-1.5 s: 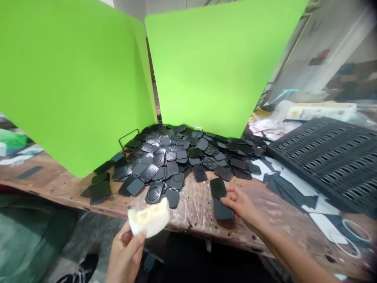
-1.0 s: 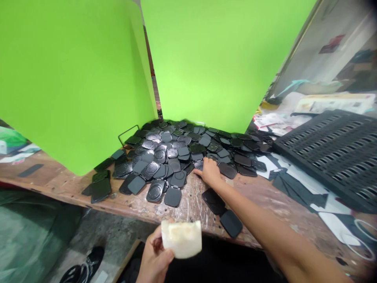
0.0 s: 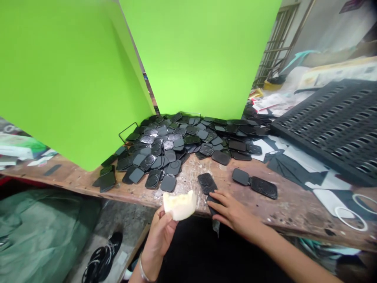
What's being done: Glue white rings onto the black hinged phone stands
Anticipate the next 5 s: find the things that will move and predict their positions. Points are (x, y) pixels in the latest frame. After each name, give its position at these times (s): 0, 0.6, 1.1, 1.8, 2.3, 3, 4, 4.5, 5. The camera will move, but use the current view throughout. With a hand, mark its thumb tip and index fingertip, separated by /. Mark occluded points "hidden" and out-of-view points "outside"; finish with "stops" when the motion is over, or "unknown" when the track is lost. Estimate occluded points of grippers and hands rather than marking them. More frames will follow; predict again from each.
bitten pale fruit slice: (180, 205) (171, 201) (175, 201) (194, 178) (191, 180) (191, 181) (189, 177) (191, 180) (173, 170)
black hinged phone stand: (210, 193) (203, 189) stops
black hinged phone stand: (253, 182) (253, 182) (239, 186) (219, 192) stops
black hinged phone stand: (214, 153) (214, 153) (214, 153) (214, 153) (226, 151) (238, 192) stops
black hinged phone stand: hidden hidden hidden hidden hidden hidden (262, 196) (253, 187) (262, 194)
left hand: (170, 210)/(171, 198) (165, 205)/(163, 195) (167, 206)/(166, 192) (188, 181)/(190, 175) (183, 183)/(185, 175) (183, 181)/(185, 174) (185, 181)/(185, 174) (182, 184)/(186, 178) (163, 178)/(169, 167)
right hand: (214, 215)/(206, 203) (237, 180)/(240, 170) unknown

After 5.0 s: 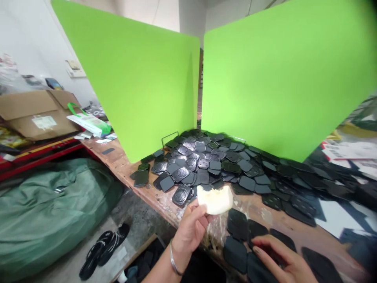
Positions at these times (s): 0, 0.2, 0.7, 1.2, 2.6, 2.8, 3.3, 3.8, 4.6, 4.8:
bitten pale fruit slice: (215, 200) (220, 213) (263, 247) (240, 240) (226, 216) (224, 214) (212, 210) (180, 205) (177, 205) (177, 206)
black hinged phone stand: hidden hidden (300, 202) (319, 206) outside outside outside stops
black hinged phone stand: (284, 207) (284, 207) (284, 207) (284, 207) (284, 207) (284, 207) (282, 203) (256, 206) (212, 221) (212, 221)
black hinged phone stand: (201, 195) (201, 195) (201, 195) (201, 195) (201, 195) (201, 195) (201, 195) (201, 195) (200, 202) (199, 199)
left hand: (205, 205)/(209, 193) (213, 215)/(214, 199) (253, 246)/(248, 225) (231, 237)/(225, 221) (225, 217)/(219, 203) (223, 213)/(216, 199) (207, 210)/(203, 192) (175, 207)/(175, 189) (170, 206)/(172, 193) (171, 207)/(172, 193)
right hand: (257, 249)/(253, 248) (288, 232)/(282, 231) (296, 204)/(298, 200) (310, 211)/(309, 200) outside outside (296, 215)/(286, 200) (264, 210)/(254, 207) (201, 204)/(193, 197) (196, 201)/(194, 198)

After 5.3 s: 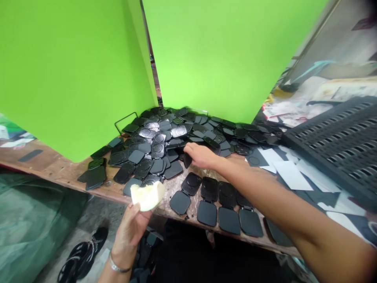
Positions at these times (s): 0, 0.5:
bitten pale fruit slice: (147, 196) (173, 196)
left hand: (138, 201)/(140, 183) (166, 199)/(166, 182)
right hand: (191, 156)/(185, 153) (219, 149)/(206, 146)

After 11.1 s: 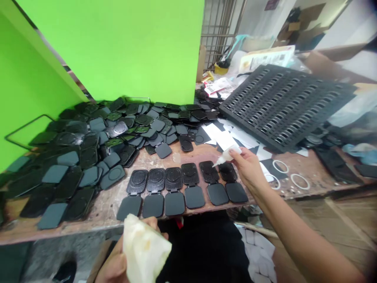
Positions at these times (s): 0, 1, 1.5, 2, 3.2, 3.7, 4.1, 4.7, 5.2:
bitten pale fruit slice: (145, 248) (142, 253) (142, 254) (140, 255) (127, 257) (123, 259) (119, 260) (114, 262) (111, 262)
small white glue bottle: (227, 155) (196, 152) (202, 160) (199, 161) (180, 167) (170, 162) (162, 158) (158, 171) (149, 162)
left hand: (119, 253)/(144, 224) (116, 260)/(146, 224) (114, 261)/(142, 226) (114, 265)/(144, 230) (99, 271)/(129, 228) (93, 275)/(127, 232) (86, 278)/(122, 232) (84, 278)/(120, 237) (81, 281)/(118, 237)
right hand: (229, 150)/(230, 151) (193, 149)/(198, 150) (200, 156)/(203, 156) (196, 159)/(199, 159) (177, 165)/(182, 164) (167, 159)/(173, 159) (158, 155)/(165, 155) (154, 169)/(161, 168) (145, 158)/(154, 157)

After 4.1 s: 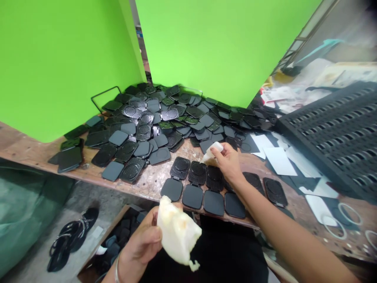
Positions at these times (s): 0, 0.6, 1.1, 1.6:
bitten pale fruit slice: (178, 231) (176, 231) (173, 230) (165, 228)
small white glue bottle: (212, 152) (209, 163) (201, 151) (193, 148)
left hand: (157, 234)/(176, 207) (157, 233)/(176, 211) (154, 234)/(174, 210) (145, 233)/(167, 207)
right hand: (211, 147)/(214, 149) (207, 160)/(210, 161) (200, 146)/(205, 148) (191, 144)/(196, 145)

